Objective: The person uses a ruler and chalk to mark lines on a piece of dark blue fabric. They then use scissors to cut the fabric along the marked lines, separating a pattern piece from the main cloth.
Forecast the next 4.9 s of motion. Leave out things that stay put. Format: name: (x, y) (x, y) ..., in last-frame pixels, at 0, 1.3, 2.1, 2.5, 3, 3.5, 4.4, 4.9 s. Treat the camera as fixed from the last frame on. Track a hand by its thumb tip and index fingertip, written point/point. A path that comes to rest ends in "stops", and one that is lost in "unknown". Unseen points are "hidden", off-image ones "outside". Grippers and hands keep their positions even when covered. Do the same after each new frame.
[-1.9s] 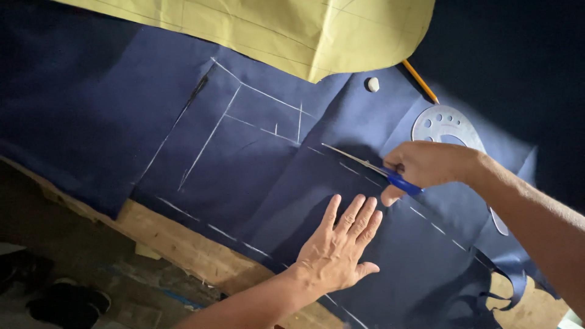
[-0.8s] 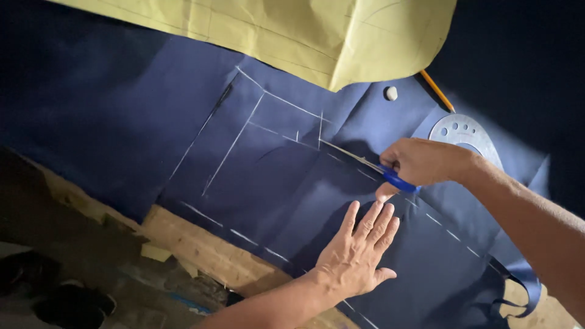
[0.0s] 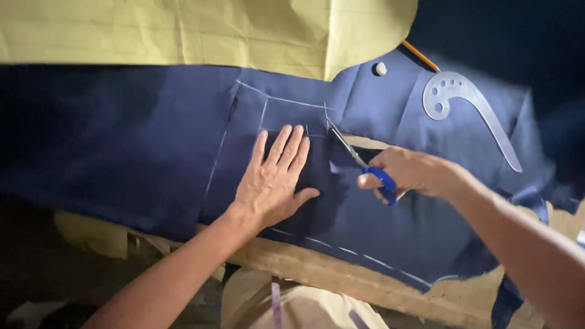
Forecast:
blue-handled scissors: (364, 165) (360, 150) (366, 112) (350, 110) (336, 108) (318, 108) (302, 108) (298, 107)
right hand: (354, 183)/(374, 188) (353, 171)/(367, 172) (375, 143)/(391, 114) (359, 139)/(378, 104) (344, 137)/(363, 106) (325, 138)/(346, 112) (301, 136)/(320, 119) (294, 136)/(325, 112)

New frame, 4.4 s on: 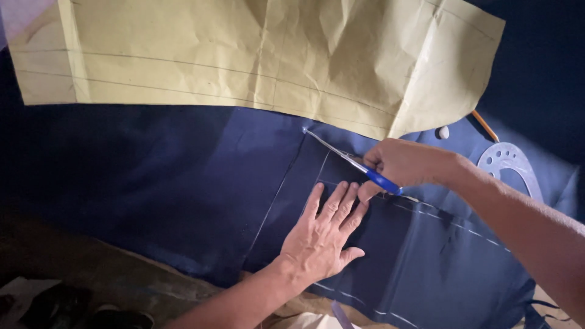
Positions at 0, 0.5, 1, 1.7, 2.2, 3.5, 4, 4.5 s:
blue-handled scissors: (364, 169) (365, 178) (363, 177) outside outside outside outside outside
dark blue fabric scrap: (563, 285) (563, 285) (563, 285) (563, 285) (563, 285) outside outside outside
left hand: (363, 255)/(367, 201) (365, 255)/(369, 205) (367, 253)/(370, 204) (355, 254)/(363, 209) outside/(472, 318) (541, 278)/(539, 283) (539, 287)/(535, 286) (552, 295)/(555, 307)
right hand: (359, 198)/(382, 185) (352, 197)/(387, 177) (358, 189)/(379, 176) (564, 282)/(562, 277) (552, 249)/(581, 262) (546, 232)/(553, 232) outside outside

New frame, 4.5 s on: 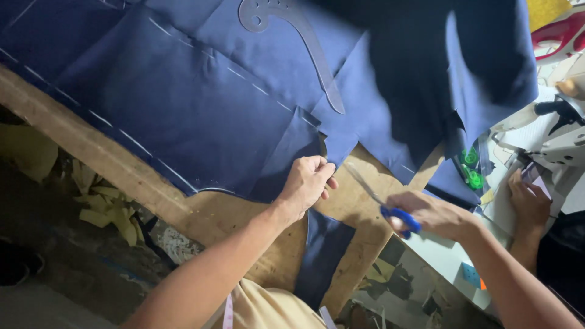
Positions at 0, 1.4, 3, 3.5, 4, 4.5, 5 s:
blue-handled scissors: (384, 208) (377, 108) stops
chalk-marked dark blue fabric piece: (146, 96) (146, 96) (192, 139) (253, 172) (243, 155) (249, 164) (266, 178)
dark blue fabric scrap: (322, 247) (35, 252) hidden hidden hidden hidden hidden
left hand: (331, 165)/(330, 177) outside (10, 208)/(2, 211) unknown
right hand: (389, 223)/(393, 226) (387, 132)/(391, 138) (245, 149)/(277, 150) (298, 198)/(315, 191) (244, 172)/(269, 168) (207, 158)/(220, 151) (379, 255)/(389, 258)

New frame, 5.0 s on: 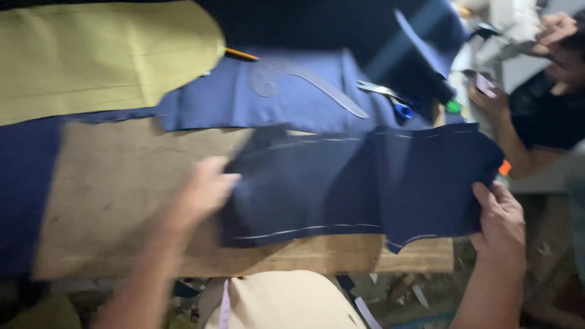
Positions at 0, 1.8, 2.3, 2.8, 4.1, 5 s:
chalk-marked dark blue fabric piece: (356, 187) (294, 199) stops
yellow paper pattern: (91, 59) (15, 76) outside outside outside outside
long translucent ruler: hidden outside outside (15, 172) (241, 175) (202, 183)
small white chalk: hidden (206, 74) hidden hidden hidden (183, 155)
left hand: (235, 176)/(233, 176) outside outside outside (231, 205)/(208, 175) (216, 212)/(195, 179)
right hand: (471, 184)/(475, 183) (357, 203)/(360, 195) (223, 82)/(221, 80) (220, 58)/(223, 62) (211, 74)/(209, 54) (184, 158)/(183, 153)

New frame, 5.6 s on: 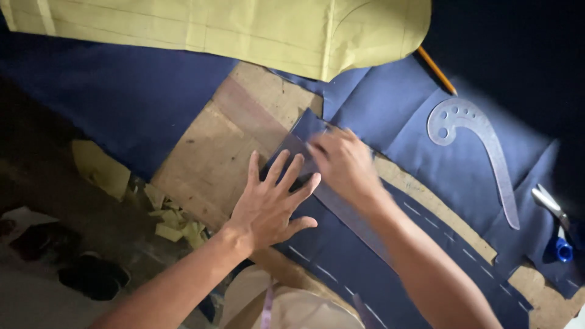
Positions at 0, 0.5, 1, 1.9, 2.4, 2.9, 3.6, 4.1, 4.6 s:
chalk-marked dark blue fabric piece: (379, 251) (385, 252) (376, 254) (385, 253) (373, 254) (365, 246) (365, 237) (358, 234) (351, 237)
long translucent ruler: (320, 187) (322, 186) (326, 188) (339, 191) (343, 189) (365, 198) (395, 215) (424, 239) (424, 239)
small white chalk: (311, 146) (339, 136) (316, 148) hidden hidden hidden hidden hidden hidden
left hand: (319, 224)/(314, 179) (320, 226)/(317, 179) (319, 225)/(319, 178) (342, 236)/(337, 186) (349, 233)/(341, 183) (372, 246)/(365, 196) (392, 259)/(387, 210) (412, 278)/(409, 227) (414, 273)/(413, 226)
right hand: (310, 148)/(311, 144) (338, 138)/(343, 135) (318, 150)/(315, 145) (333, 146)/(327, 145) (350, 161)/(347, 165) (359, 170)/(357, 169) (381, 185)/(378, 184) (405, 200)/(401, 198) (419, 209)/(415, 209)

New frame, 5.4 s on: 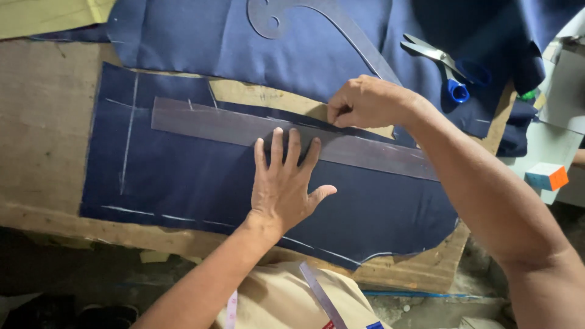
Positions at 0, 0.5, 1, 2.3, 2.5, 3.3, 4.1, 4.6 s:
chalk-marked dark blue fabric piece: (261, 174) (270, 175) (262, 170) (292, 182) (301, 181) (296, 183) (318, 190) (317, 196)
long translucent ruler: (334, 146) (360, 154) (379, 159) (426, 177) (427, 176) (445, 186) (389, 229) (368, 224)
left hand: (337, 191)/(318, 144) (358, 196)/(344, 148) (375, 207)/(366, 156) (428, 220)/(423, 174) (431, 219)/(427, 174) (442, 227)/(438, 182) (425, 198)/(423, 204) (416, 254)/(422, 230)
right hand: (335, 127)/(333, 126) (347, 132)/(345, 132) (357, 134)/(352, 128) (416, 154)/(413, 151) (422, 155)/(419, 154) (489, 173)/(491, 175) (433, 282)/(433, 284) (415, 288)/(408, 284)

